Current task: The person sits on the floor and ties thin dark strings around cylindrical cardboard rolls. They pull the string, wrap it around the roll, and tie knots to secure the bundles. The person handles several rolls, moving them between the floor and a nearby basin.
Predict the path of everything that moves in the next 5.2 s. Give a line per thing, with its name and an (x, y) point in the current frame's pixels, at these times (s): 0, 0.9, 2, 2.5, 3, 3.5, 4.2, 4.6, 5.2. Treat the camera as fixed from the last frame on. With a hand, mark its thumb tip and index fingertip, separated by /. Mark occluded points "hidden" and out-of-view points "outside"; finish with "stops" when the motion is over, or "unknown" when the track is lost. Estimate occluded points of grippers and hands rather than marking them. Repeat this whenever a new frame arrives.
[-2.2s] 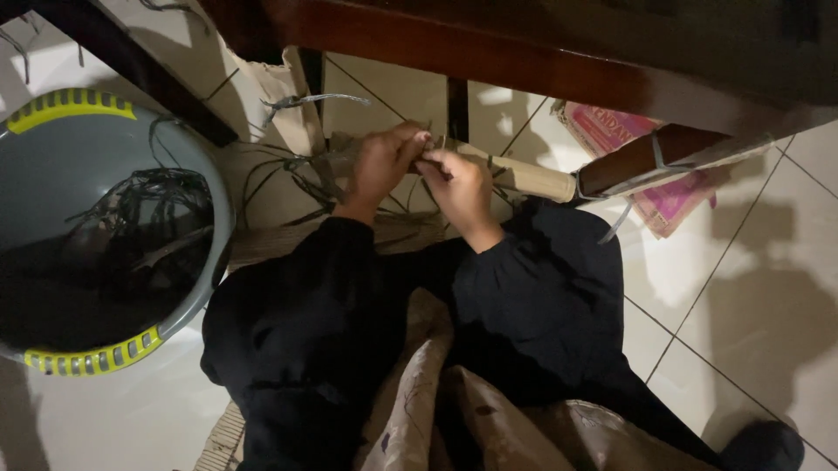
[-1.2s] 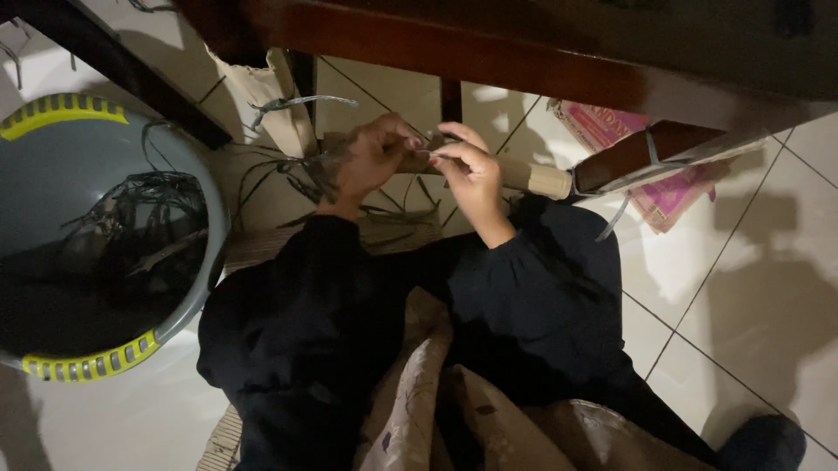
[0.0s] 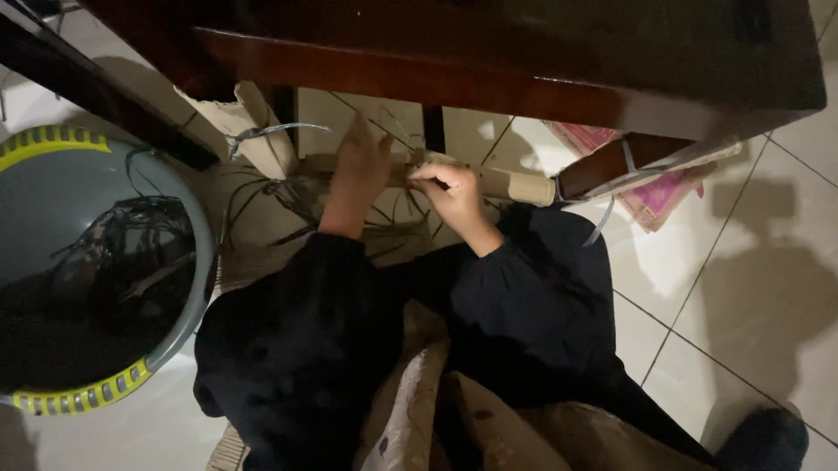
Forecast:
thin dark string: (410, 167) (422, 162) (407, 158) (404, 155) (412, 149) (416, 154) (417, 150) (417, 156) (413, 156)
left hand: (369, 147)/(380, 132) (415, 159)/(416, 154) (403, 150)/(402, 144) (406, 140)/(398, 137) (411, 141)/(407, 138) (411, 143)/(413, 137) (413, 160)/(412, 150) (411, 158)/(412, 140) (397, 135)/(400, 132)
right hand: (411, 175)/(410, 174) (434, 157)/(430, 160) (434, 262)/(436, 263) (399, 264)/(385, 251) (409, 174)/(418, 162) (421, 167)/(419, 170) (419, 145)/(421, 141) (428, 154)/(417, 158) (424, 158)/(420, 168)

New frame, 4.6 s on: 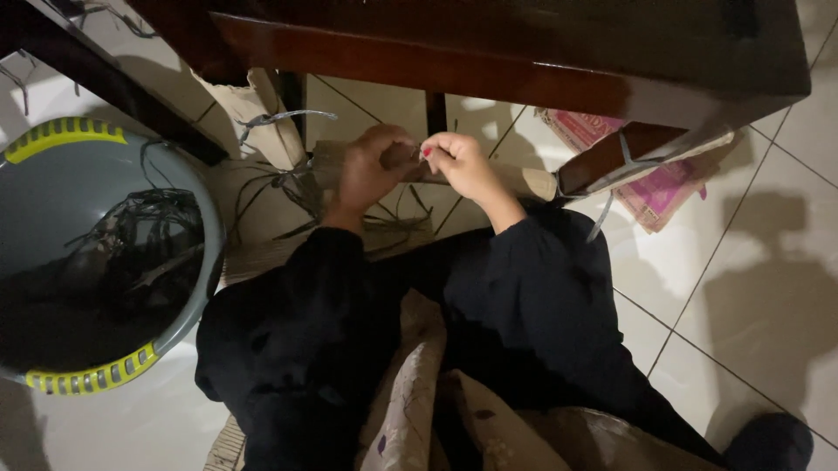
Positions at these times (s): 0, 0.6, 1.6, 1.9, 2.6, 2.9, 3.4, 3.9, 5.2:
thin dark string: (419, 153) (416, 153) (409, 172) (410, 175) (412, 154) (409, 163) (407, 161) (409, 163) (405, 168)
left hand: (413, 155)/(414, 137) (400, 133)/(403, 130) (382, 140)/(360, 124) (402, 159)/(394, 152) (411, 171)/(411, 160) (406, 160)/(406, 162) (403, 179)/(394, 120) (405, 169)/(403, 165) (351, 221)/(354, 237)
right hand: (430, 151)/(419, 156) (425, 155)/(422, 165) (415, 208)/(405, 208) (415, 213)/(407, 213) (429, 150)/(424, 146) (413, 170)/(426, 154) (416, 166)/(410, 168) (413, 167)/(410, 162) (398, 232)/(402, 225)

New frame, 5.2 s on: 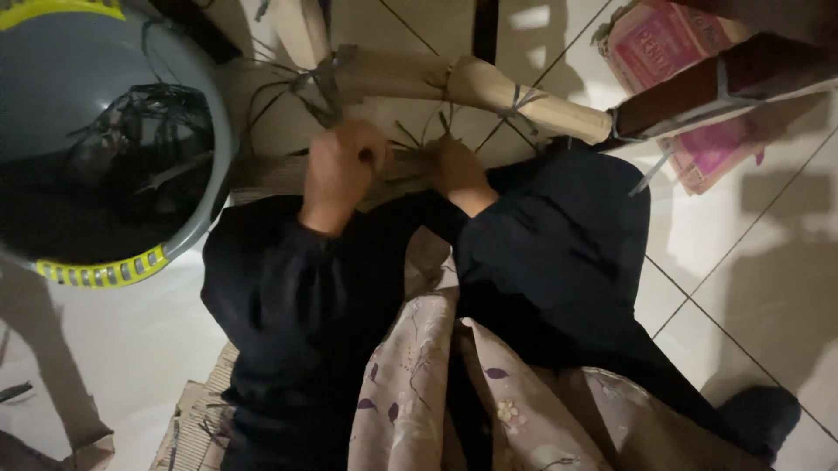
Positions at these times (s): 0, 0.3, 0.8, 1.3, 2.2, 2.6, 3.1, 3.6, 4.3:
thin dark string: (445, 128) (442, 133) (420, 152) (413, 151) (372, 91) (372, 93) (379, 88) (383, 87) (369, 83)
left hand: (379, 142)/(381, 161) (395, 210)/(397, 212) (425, 216)/(425, 224) (418, 159)/(415, 142) (374, 123)/(384, 131) (377, 123)/(385, 126) (393, 117)/(385, 116) (395, 113)/(398, 115) (386, 128)/(381, 119)
right hand: (424, 164)/(428, 157) (405, 153)/(412, 150) (439, 156)/(429, 149) (424, 169)/(413, 168) (373, 59)/(375, 50) (370, 60)/(365, 61) (374, 54)/(379, 70) (385, 54)/(389, 73) (379, 51)/(388, 74)

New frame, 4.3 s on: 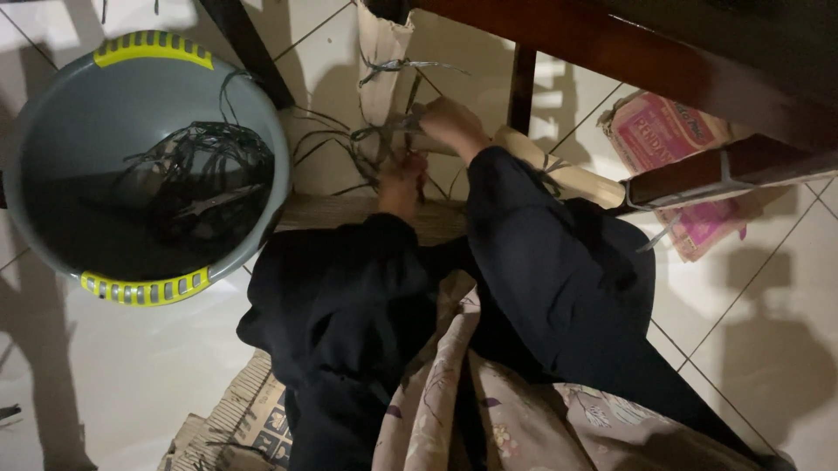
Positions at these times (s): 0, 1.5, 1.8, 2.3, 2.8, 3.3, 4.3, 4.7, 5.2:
thin dark string: (409, 139) (397, 165) (403, 159) (421, 157) (423, 147) (420, 151) (429, 160) (426, 128) (430, 128)
left hand: (419, 179)/(414, 170) (389, 190)/(382, 194) (409, 183)/(403, 182) (424, 142)/(428, 156) (422, 142)/(425, 150) (416, 145)/(417, 140) (414, 141)/(415, 137) (414, 141)/(416, 139) (419, 136)/(425, 130)
right hand: (423, 114)/(429, 133) (416, 175)/(405, 170) (406, 151)/(400, 149) (428, 167)/(421, 157) (438, 153)/(422, 147) (462, 230)/(462, 226) (440, 235)/(437, 238) (450, 184)/(456, 162) (429, 136)/(428, 137)

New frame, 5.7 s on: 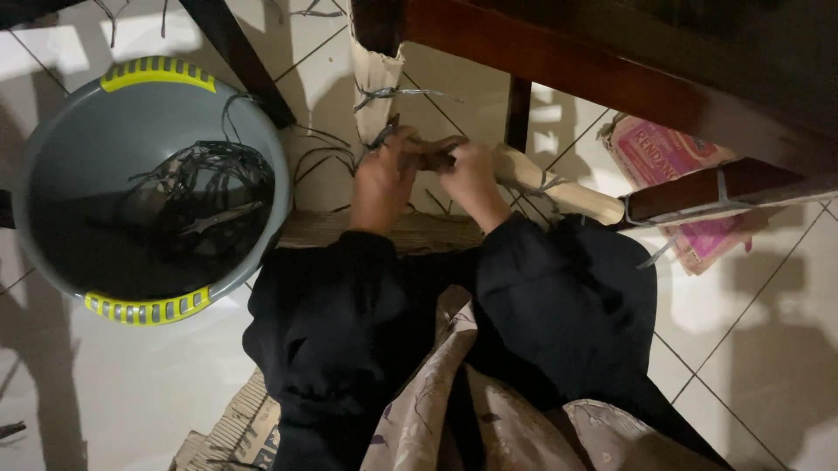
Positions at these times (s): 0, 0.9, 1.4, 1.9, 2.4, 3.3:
left hand: (417, 159)/(412, 133) (403, 139)/(414, 155) (429, 109)/(439, 116) (428, 127)/(435, 129) (423, 147)/(421, 138) (428, 153)/(429, 158)
right hand: (436, 152)/(441, 163) (425, 186)/(426, 191) (418, 206)/(418, 207) (432, 197)/(428, 197) (432, 201)/(427, 205) (444, 141)/(442, 128)

